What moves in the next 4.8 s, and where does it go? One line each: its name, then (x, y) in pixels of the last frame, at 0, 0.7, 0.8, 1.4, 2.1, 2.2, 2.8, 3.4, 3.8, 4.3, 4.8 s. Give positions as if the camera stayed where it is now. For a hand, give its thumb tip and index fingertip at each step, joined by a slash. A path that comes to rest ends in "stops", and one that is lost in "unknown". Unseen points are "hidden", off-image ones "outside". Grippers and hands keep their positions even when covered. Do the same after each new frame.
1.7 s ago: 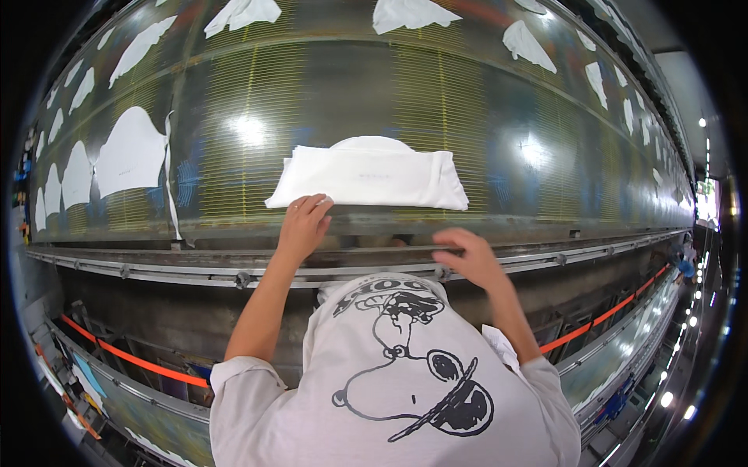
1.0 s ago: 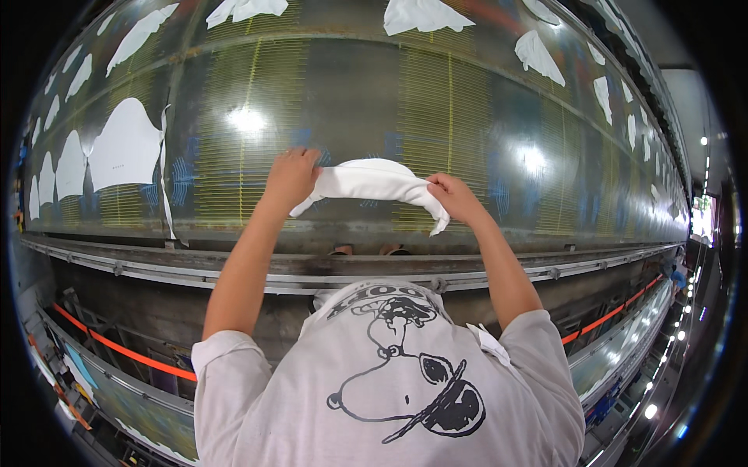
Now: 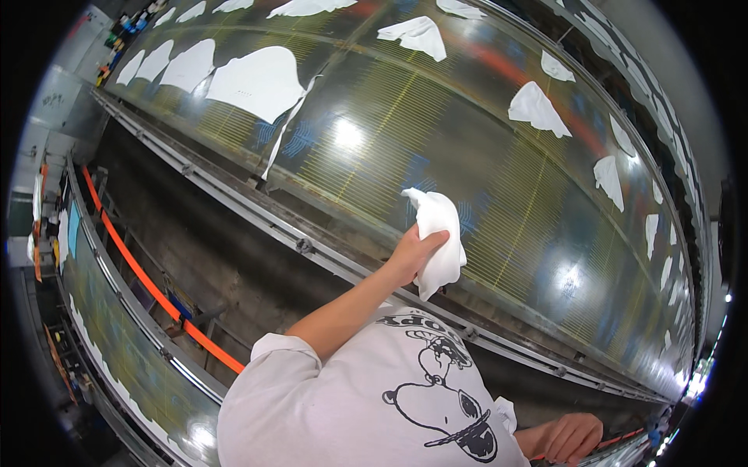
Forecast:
rolled white fabric bundle: (438, 239) (432, 251) (446, 255) (481, 263) (458, 263) (458, 265) (457, 265) (466, 272) (456, 277) (472, 274) (439, 252)
white tie strip with tag: (505, 414) (525, 269) (501, 252) (505, 279) (487, 279) (486, 280) (479, 265) (486, 262) (489, 268) (513, 245) (485, 244)
left hand: (446, 234)/(444, 225) (437, 258)/(439, 247) (449, 266)/(452, 252) (489, 275)/(482, 263) (491, 277)/(476, 274) (504, 274)/(488, 272) (480, 259)/(486, 247) (463, 242)/(460, 239) (497, 263)/(492, 261) (492, 253)/(495, 247) (472, 261)/(467, 256)
right hand: (552, 459)/(532, 456) (514, 262)/(513, 260) (493, 270)/(493, 270) (499, 272)/(492, 268) (476, 272)/(471, 274) (472, 274)/(466, 276) (482, 270)/(474, 273) (491, 272)/(488, 276) (474, 267)/(470, 265) (504, 249)/(500, 252) (479, 260)/(478, 258)

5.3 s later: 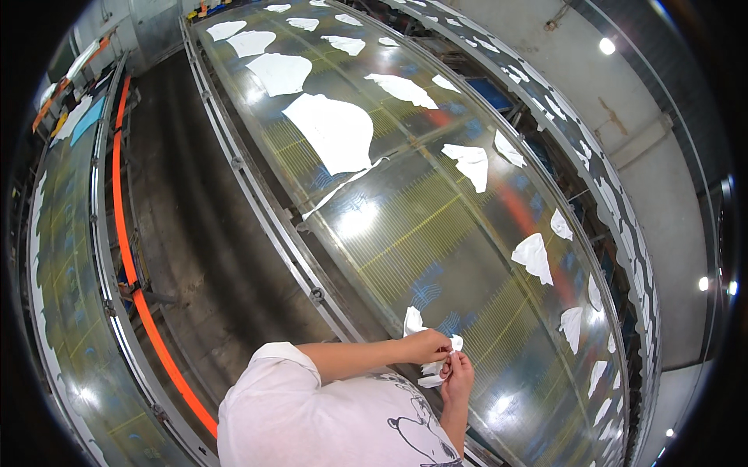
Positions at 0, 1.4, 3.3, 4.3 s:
rolled white fabric bundle: (425, 344) (432, 309) (434, 302) (434, 302)
white tie strip with tag: (455, 346) (451, 305) hidden hidden
left hand: (447, 355)/(444, 352) (251, 313)/(255, 314) (242, 125)/(243, 132) (289, 118)/(286, 120)
right hand: (455, 354)/(453, 354) (458, 294)/(459, 299) (103, 52)/(104, 51) (340, 182)/(337, 186)

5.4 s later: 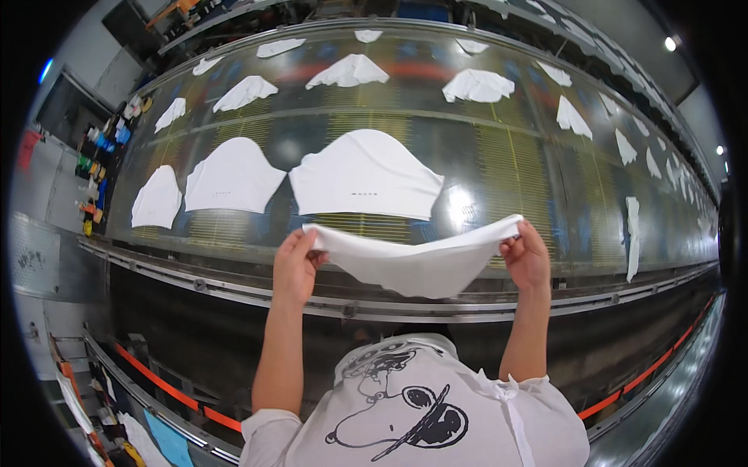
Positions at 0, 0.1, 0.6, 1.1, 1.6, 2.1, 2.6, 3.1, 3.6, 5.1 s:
white printed sleeve piece: (411, 264) (370, 234) (362, 166) (364, 173) (365, 176) (363, 173) (289, 185) (173, 220) (219, 171) (139, 188)
white printed sleeve piece: (367, 177) (367, 177) hidden hidden hidden hidden hidden (208, 241) hidden hidden
left hand: (309, 232)/(314, 233) (290, 202)/(296, 202) (296, 192)/(295, 194) (301, 211)/(298, 219) (304, 211)/(302, 214) (302, 202)/(307, 205) (279, 205)/(288, 208) (160, 192)/(164, 194) (191, 197)/(192, 200) (154, 188)/(159, 190)
right hand: (524, 223)/(517, 222) (491, 201)/(485, 201) (433, 198)/(434, 200) (428, 214)/(432, 220) (427, 216)/(433, 223) (423, 208)/(423, 210) (361, 190)/(361, 187) (258, 184)/(259, 185) (274, 199)/(282, 200) (172, 177)/(177, 173)

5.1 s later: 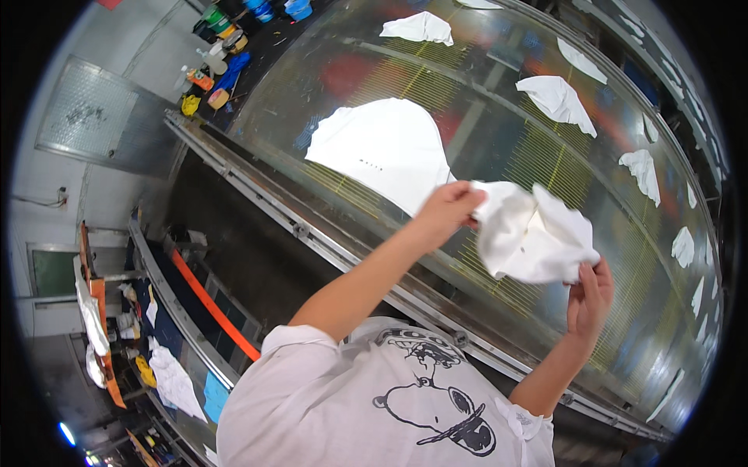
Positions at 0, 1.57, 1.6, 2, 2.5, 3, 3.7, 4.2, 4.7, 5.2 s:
white tie strip with tag: (524, 434) (524, 434) (524, 434) (524, 434) (524, 434) (524, 434) (524, 434) (524, 434) (323, 461) (582, 264)
white printed sleeve piece: (532, 233) (387, 153) (387, 153) (389, 150) (386, 148) (367, 130) (401, 157) (425, 173) (415, 176) (421, 187)
white printed sleeve piece: (383, 149) hidden hidden hidden hidden hidden (376, 173) hidden hidden hidden
left hand: (484, 194)/(485, 200) (319, 156)/(311, 160) (318, 156)/(310, 160) (321, 151)/(320, 153) (318, 146)/(318, 151) (315, 150)/(311, 159) (328, 94)/(340, 98) (336, 169)/(342, 159) (339, 162)/(343, 168) (339, 167)/(345, 171)
right hand: (586, 262)/(583, 251) (427, 217)/(436, 228) (426, 217)/(436, 228) (426, 218)/(430, 227) (424, 207)/(423, 210) (380, 127)/(380, 129) (501, 186)/(494, 188) (466, 235)/(462, 240) (324, 445)/(326, 414) (513, 239)/(511, 249)

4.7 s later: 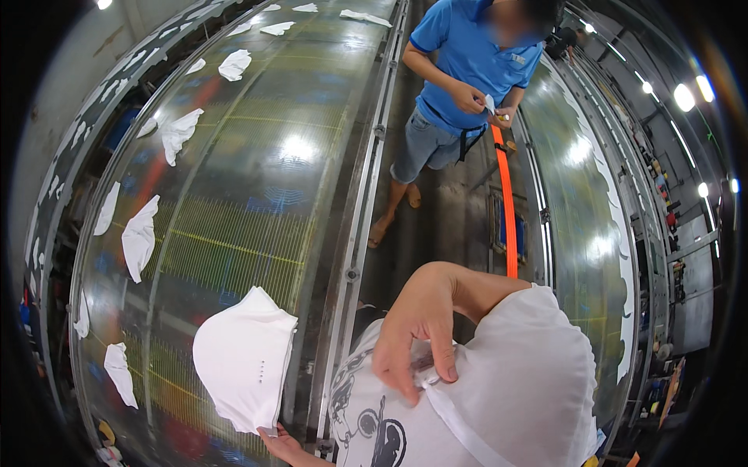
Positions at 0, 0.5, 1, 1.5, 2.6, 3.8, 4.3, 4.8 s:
white tie strip with tag: (442, 403) (223, 219) (212, 325) (212, 325) (212, 325) (212, 325) (192, 257) (192, 269)
white printed sleeve piece: (243, 360) (249, 352) (245, 357) (249, 376) (260, 278) (275, 286) (267, 286) (267, 286)
left hand: (256, 430)/(261, 424) (260, 428)/(262, 422) (247, 429)/(246, 425) (217, 455)/(212, 446) (237, 350)/(233, 350) (268, 348)/(261, 341) (301, 286)/(304, 301) (297, 310)/(299, 311)
right hand: (455, 387)/(419, 400) (243, 272)/(256, 268) (296, 335)/(305, 329) (259, 304)/(254, 301) (286, 215)/(286, 224) (302, 234)/(293, 236) (236, 249)/(224, 255) (221, 256)/(224, 257)

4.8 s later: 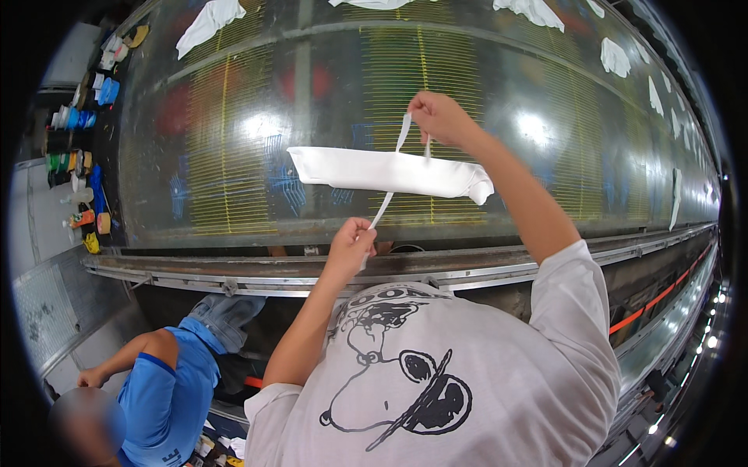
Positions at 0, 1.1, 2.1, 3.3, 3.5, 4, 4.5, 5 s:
white tie strip with tag: (396, 152) (443, 212) (433, 200) (412, 208) (415, 215) (425, 187) (383, 208) (375, 209)
left hand: (373, 230)/(372, 230) (383, 177)/(379, 194) (383, 173)/(385, 172) (382, 224)/(378, 223) (380, 209)/(378, 212) (383, 195)/(386, 186) (400, 192)/(397, 187) (399, 186)/(395, 182)
right hand: (413, 116)/(413, 119) (390, 180)/(393, 203) (392, 221)/(390, 226) (395, 189)/(389, 186) (393, 207)/(386, 198) (395, 192)/(395, 193) (410, 180)/(410, 182) (407, 185)/(407, 182)

